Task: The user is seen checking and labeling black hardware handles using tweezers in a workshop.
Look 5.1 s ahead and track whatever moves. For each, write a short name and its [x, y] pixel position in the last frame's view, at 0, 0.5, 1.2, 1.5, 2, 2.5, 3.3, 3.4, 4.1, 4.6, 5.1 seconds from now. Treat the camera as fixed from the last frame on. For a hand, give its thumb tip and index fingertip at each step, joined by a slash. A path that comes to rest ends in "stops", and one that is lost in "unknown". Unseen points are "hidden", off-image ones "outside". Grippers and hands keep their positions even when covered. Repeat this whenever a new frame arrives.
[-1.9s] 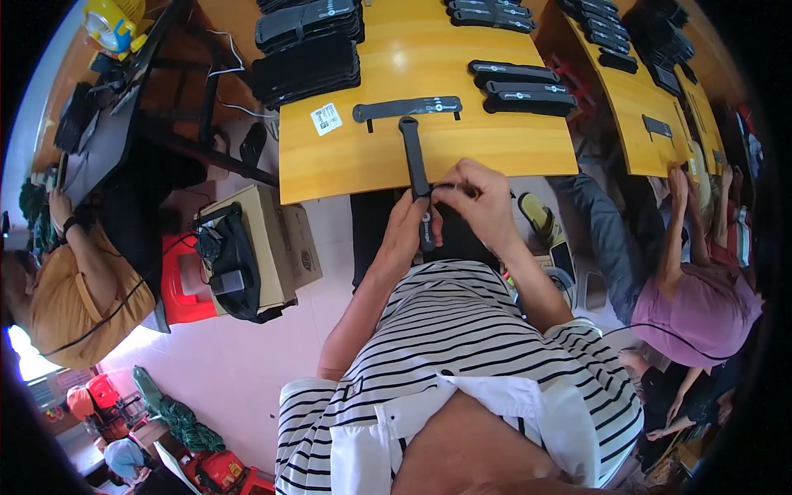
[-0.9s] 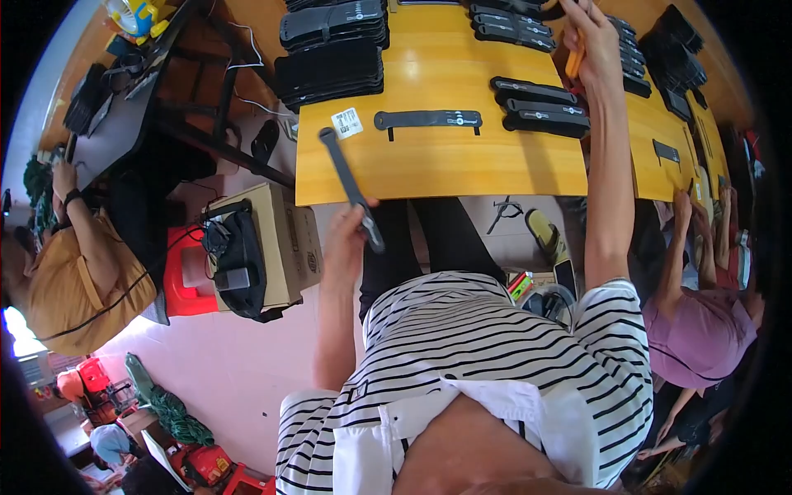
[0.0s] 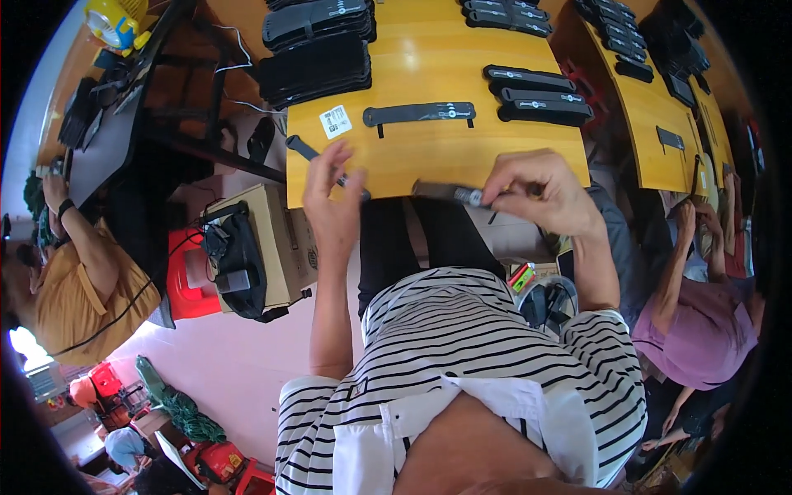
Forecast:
black strap with white logo: [453, 193] [436, 195] [422, 125] stops
orange-handled tweezers: [514, 198] [506, 173] [499, 135] [493, 127] [491, 115] [490, 114] [490, 113] [490, 112] [487, 113] [485, 111] [484, 106]
left hand: [363, 168]/[344, 146] [411, 209]/[412, 206] [373, 128]/[375, 131] [373, 126]/[372, 129] [372, 124]/[370, 128] [372, 124]/[370, 128] [373, 124]/[370, 129] [373, 124]/[370, 129] [373, 123]/[367, 130] [373, 122]/[366, 128] [367, 121]/[357, 122]
right hand: [500, 200]/[492, 193] [488, 186]/[486, 177] [476, 127]/[477, 127] [471, 119]/[474, 122] [470, 118]/[473, 120] [471, 119]/[474, 122] [471, 118]/[474, 122] [471, 117]/[474, 121] [471, 120]/[473, 125] [471, 118]/[474, 123] [472, 115]/[476, 119]

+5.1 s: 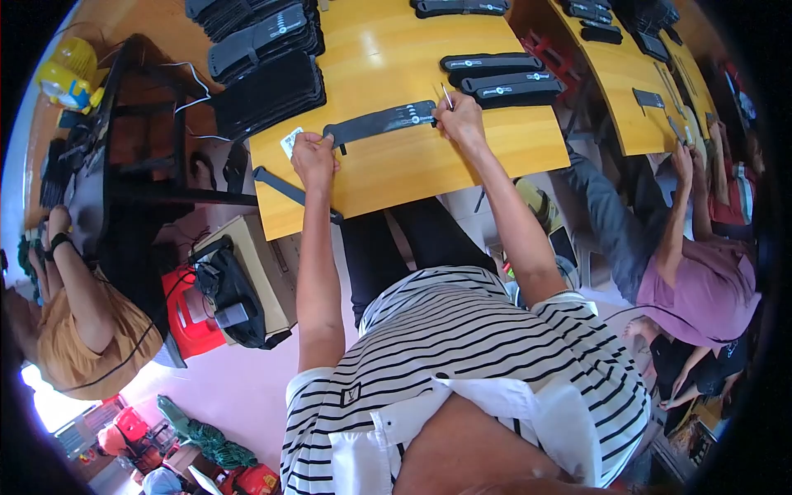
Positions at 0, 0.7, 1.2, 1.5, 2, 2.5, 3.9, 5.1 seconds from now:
bunch of black straps: [293, 193] [299, 192] [297, 218] [299, 215] [298, 214] [290, 219] [318, 218] [345, 205]
orange-handled tweezers: [448, 99] hidden hidden hidden [376, 236] [380, 232] [388, 239] hidden
left hand: [331, 135]/[320, 139] [303, 229]/[308, 231] [325, 225]/[339, 217] [319, 217]/[335, 209] [333, 218]/[342, 207] [344, 220]/[341, 206] [349, 227]/[360, 220] [365, 231]/[380, 241]
right hand: [438, 111]/[442, 114] [331, 219]/[343, 195] [346, 236]/[350, 231] [388, 226]/[373, 222] [383, 240]/[363, 218] [389, 238]/[367, 213] [396, 237]/[375, 224] [386, 236]/[371, 225]

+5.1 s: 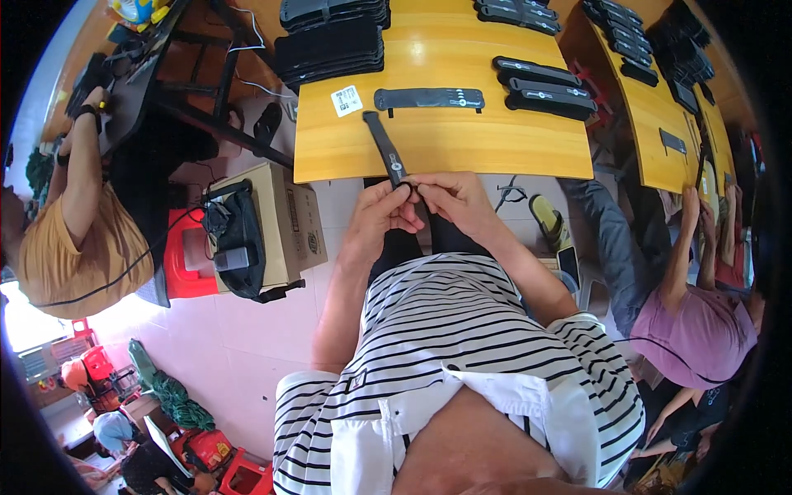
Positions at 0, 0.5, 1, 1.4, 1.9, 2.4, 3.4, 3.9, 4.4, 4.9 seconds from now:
bunch of black straps: [389, 153] [441, 167] [449, 166] [451, 146] [462, 130] [367, 150] [353, 87] stops
black strap with white logo: hidden hidden hidden hidden [497, 50] outside [476, 186] [450, 174] [433, 109] [435, 106]
orange-handled tweezers: hidden hidden [469, 176] [472, 146] [516, 58] outside [528, 178] [514, 164] [503, 117] [496, 105]
left hand: [402, 183]/[413, 197] [429, 211]/[426, 232] [437, 194]/[438, 220] [445, 172]/[448, 200] [436, 184]/[434, 215] [359, 203]/[371, 226] [432, 172]/[422, 153] [408, 191]/[409, 195] [387, 111]/[386, 111] [383, 110]/[379, 111]
right hand: [421, 191]/[408, 179] [437, 219]/[448, 212] [453, 181]/[461, 186] [456, 150]/[464, 169] [508, 9]/[521, 23] outside [503, 188]/[494, 182] [499, 176]/[493, 164] [481, 114]/[484, 118] [480, 110]/[484, 112]

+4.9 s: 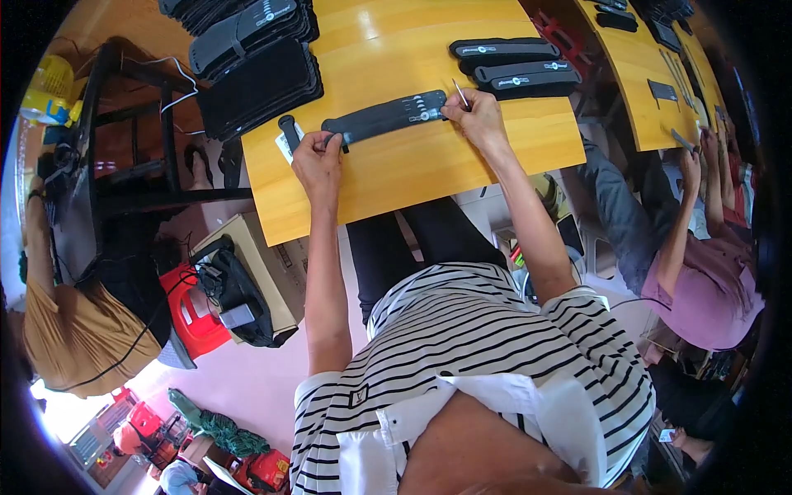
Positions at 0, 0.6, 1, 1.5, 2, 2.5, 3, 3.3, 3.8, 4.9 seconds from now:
bunch of black straps: [293, 137] [293, 137] [293, 137] [293, 137] [293, 137] [293, 137] [293, 137] [293, 137] [293, 137] [315, 211]
orange-handled tweezers: [463, 98] [458, 96] [456, 95] [456, 95] [455, 93] [453, 95] [451, 94] [466, 115] [491, 154] hidden
left hand: [337, 136]/[332, 138] [337, 133]/[331, 137] [337, 133]/[330, 138] [337, 134]/[330, 139] [337, 132]/[328, 139] [337, 133]/[324, 138] [330, 136]/[321, 136] [390, 146]/[367, 118] [420, 157]/[390, 116] [350, 203]/[338, 197]
right hand: [445, 107]/[450, 109] [445, 109]/[450, 109] [445, 109]/[449, 108] [446, 108]/[450, 108] [444, 107]/[451, 107] [443, 106]/[449, 107] [449, 102]/[450, 101] [439, 123]/[437, 108] [424, 135]/[420, 110] [400, 215]/[398, 201]

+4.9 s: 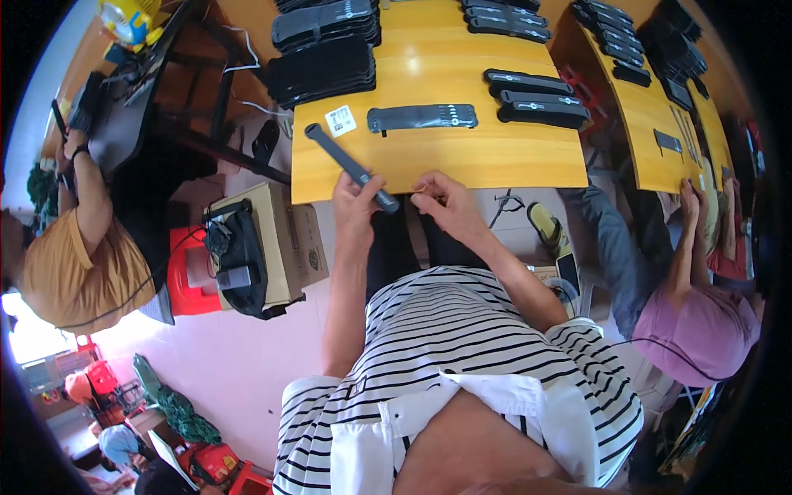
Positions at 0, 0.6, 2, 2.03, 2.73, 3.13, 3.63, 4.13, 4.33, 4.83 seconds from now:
bunch of black straps: [351, 167] [338, 175] [329, 180] [330, 182] [328, 179] [325, 181] [331, 188] [332, 188] [332, 198] [331, 202]
orange-handled tweezers: hidden [449, 206] [420, 191] [422, 191] [418, 195] [417, 195] [421, 194] stops
left hand: [379, 175]/[370, 170] [373, 176]/[378, 170] [391, 183]/[380, 172] [392, 183]/[381, 173] [382, 178]/[375, 171] [386, 180]/[376, 171] [397, 183]/[388, 173] stops
right hand: [420, 197]/[420, 185] [439, 180]/[420, 184] [432, 197]/[416, 171] [434, 195]/[418, 170] [430, 201]/[415, 178] [431, 201]/[415, 180] [443, 192]/[431, 173] [434, 202]/[423, 180] stops

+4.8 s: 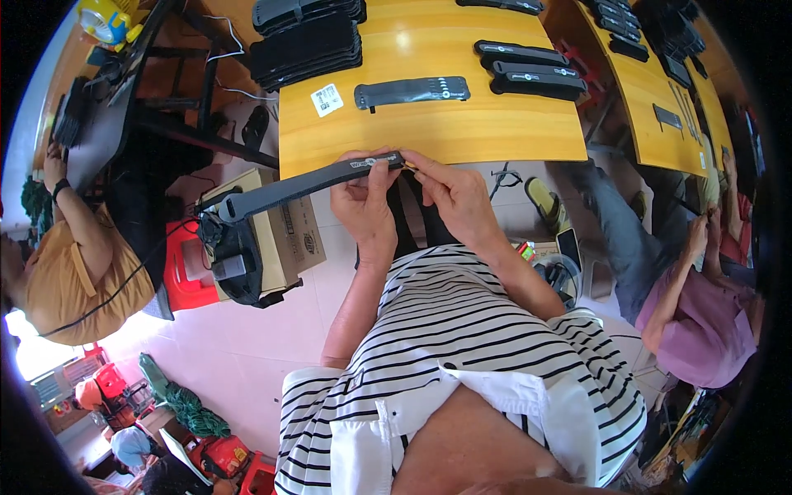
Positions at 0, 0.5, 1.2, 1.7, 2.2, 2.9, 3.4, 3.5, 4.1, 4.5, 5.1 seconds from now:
bunch of black straps: [309, 182] [315, 174] [318, 170] [323, 165] [324, 162] [327, 161] [330, 163] [335, 161] [354, 157] [354, 157] [338, 155]
orange-handled tweezers: [411, 167] [413, 168] [411, 168] [412, 170] [413, 174] [415, 179] [417, 171] [417, 173] [418, 183] stops
left hand: [381, 161]/[368, 152] [379, 159]/[369, 152] [378, 158]/[372, 150] [379, 157]/[375, 152] stops

